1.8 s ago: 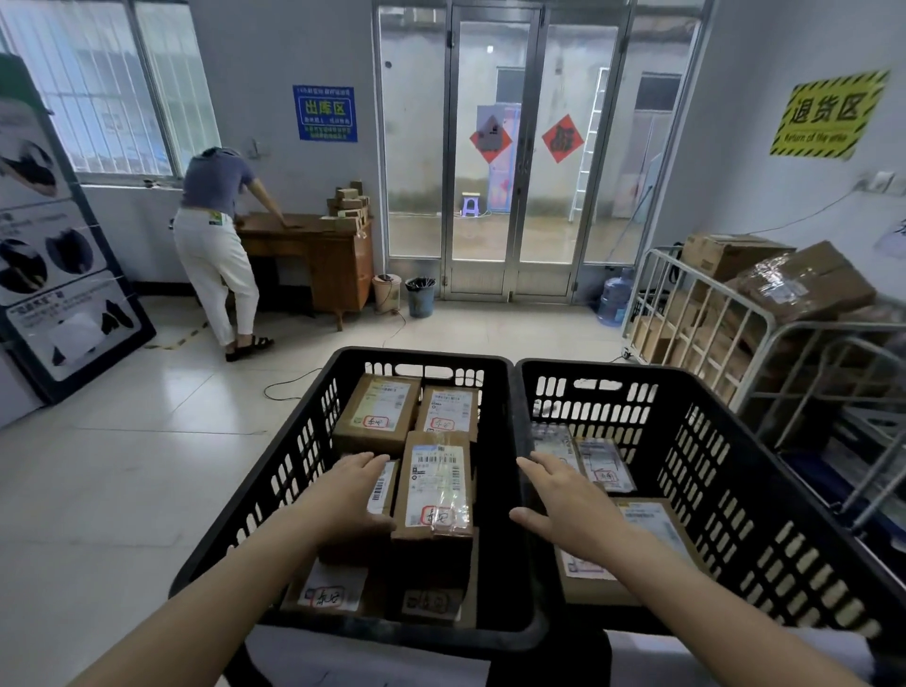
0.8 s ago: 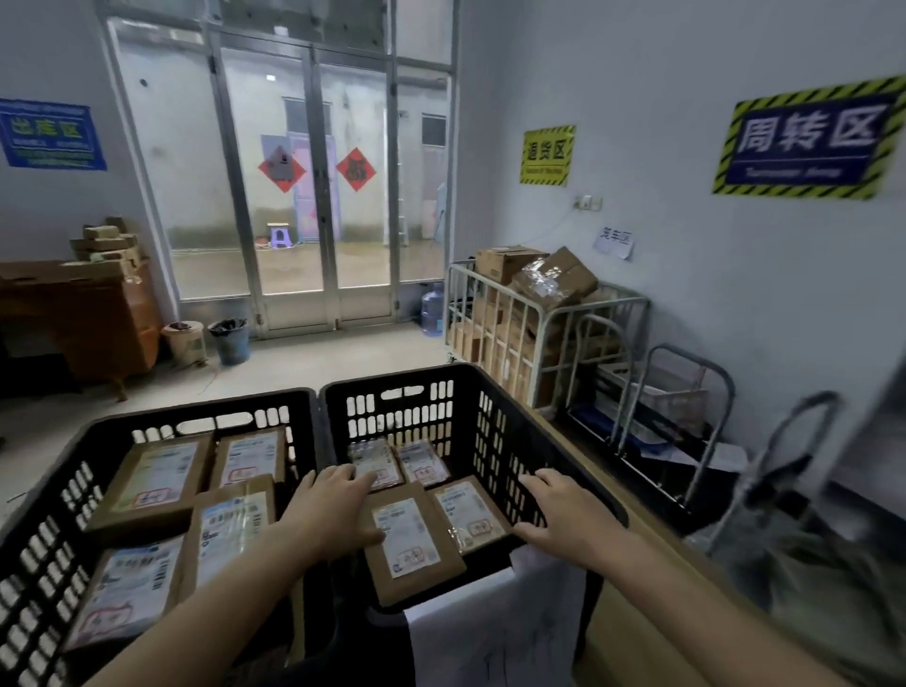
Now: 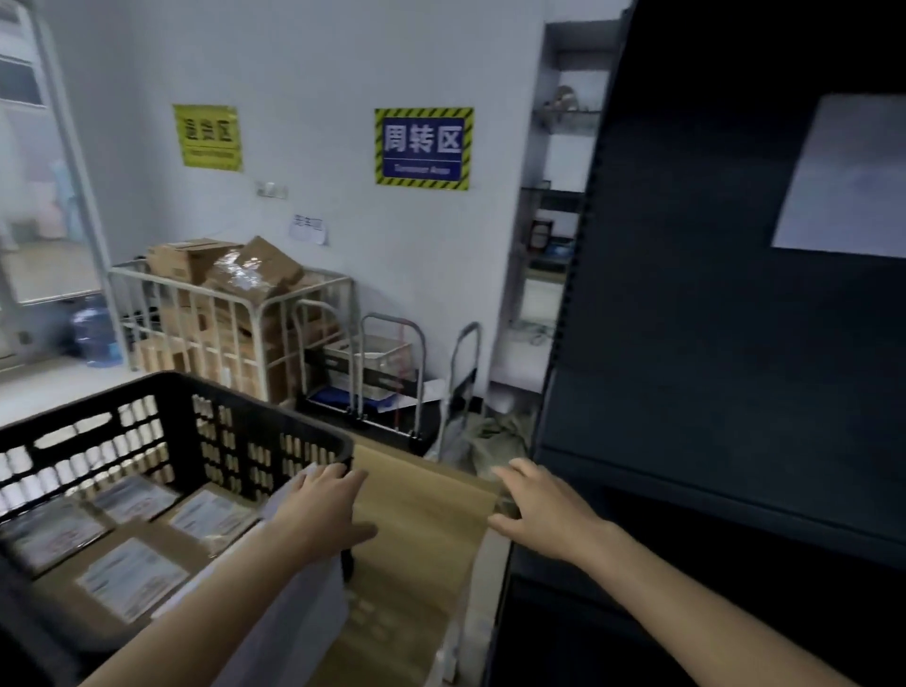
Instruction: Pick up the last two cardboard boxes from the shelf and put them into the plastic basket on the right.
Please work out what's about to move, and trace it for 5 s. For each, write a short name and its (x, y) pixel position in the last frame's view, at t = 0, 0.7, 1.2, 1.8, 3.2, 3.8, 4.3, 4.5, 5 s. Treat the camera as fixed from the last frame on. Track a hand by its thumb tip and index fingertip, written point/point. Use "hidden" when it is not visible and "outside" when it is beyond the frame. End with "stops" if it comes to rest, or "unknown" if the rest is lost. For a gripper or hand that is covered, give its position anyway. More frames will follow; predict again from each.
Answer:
left hand: (386, 519)/(373, 459) (801, 540)/(763, 466) outside outside outside outside outside outside outside
right hand: (482, 513)/(488, 463) outside outside outside outside outside outside outside outside

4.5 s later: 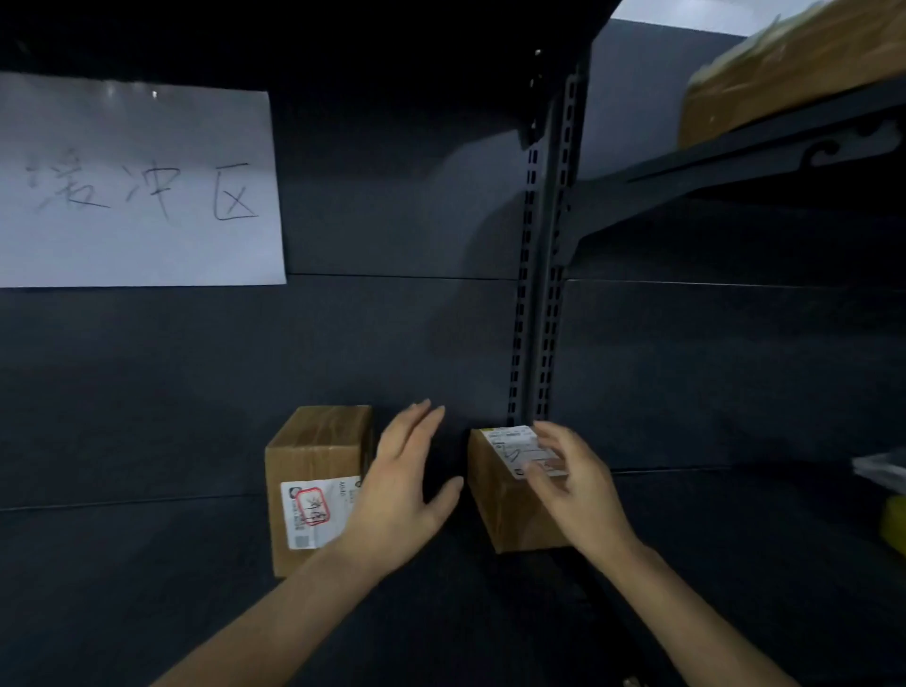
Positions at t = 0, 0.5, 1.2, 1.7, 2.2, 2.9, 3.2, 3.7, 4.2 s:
narrow cardboard box with small label: (317, 486) (317, 486) (317, 486) (317, 486) (318, 491) (321, 478) (301, 486) (144, 524) outside
cardboard box with large yellow-marked label: (521, 486) (525, 486) (467, 475) (438, 488) (427, 485) (425, 473) (410, 473) (304, 484) outside
left hand: (466, 471)/(442, 400) (512, 471)/(506, 471) (435, 541)/(423, 462) (355, 552)/(344, 489) (312, 581)/(281, 495) (321, 543)/(304, 480) (311, 564)/(288, 488) (164, 610)/(121, 533) unknown
right hand: (523, 460)/(529, 418) (555, 470)/(549, 471) (489, 527)/(501, 467) (449, 542)/(464, 472) (428, 551)/(449, 480) (434, 510)/(457, 460) (424, 511)/(443, 457) (314, 529)/(338, 464) outside

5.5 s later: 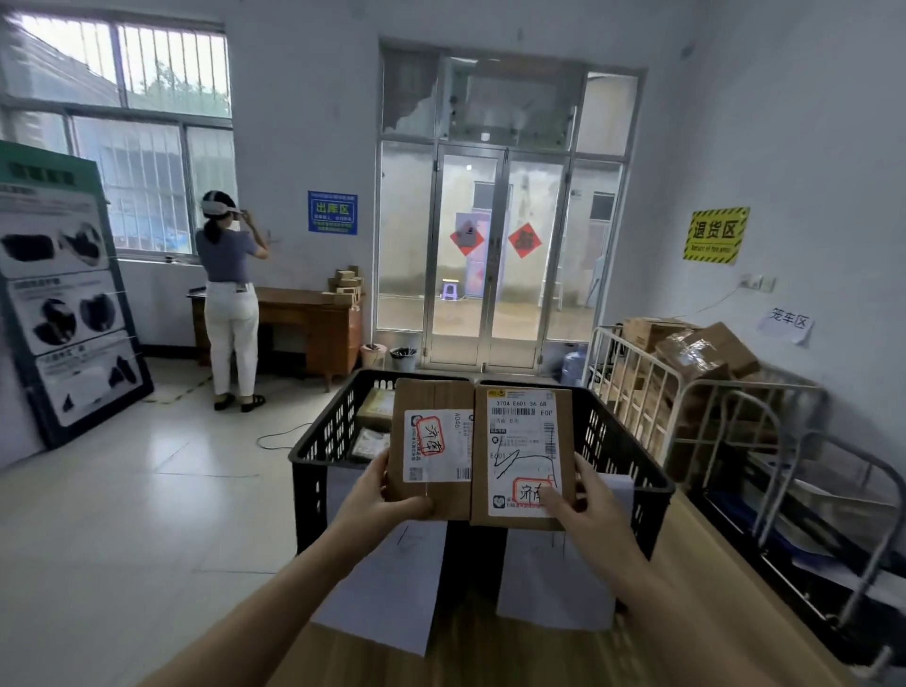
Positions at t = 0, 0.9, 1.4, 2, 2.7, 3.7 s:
narrow cardboard box with small label: (432, 448) (520, 376) (524, 376) (515, 407) (505, 412) (506, 407)
cardboard box with large yellow-marked label: (524, 456) (579, 381) (573, 378) (551, 415) (537, 432) (539, 423)
left hand: (435, 510)/(419, 447) (523, 406)/(505, 376) (528, 395)/(514, 380) (524, 420)/(507, 410) (507, 417)/(498, 408) (519, 416)/(503, 402)
right hand: (538, 486)/(554, 445) (589, 396)/(594, 379) (581, 386)/(585, 374) (560, 418)/(560, 414) (545, 432)/(547, 432) (538, 427)/(539, 436)

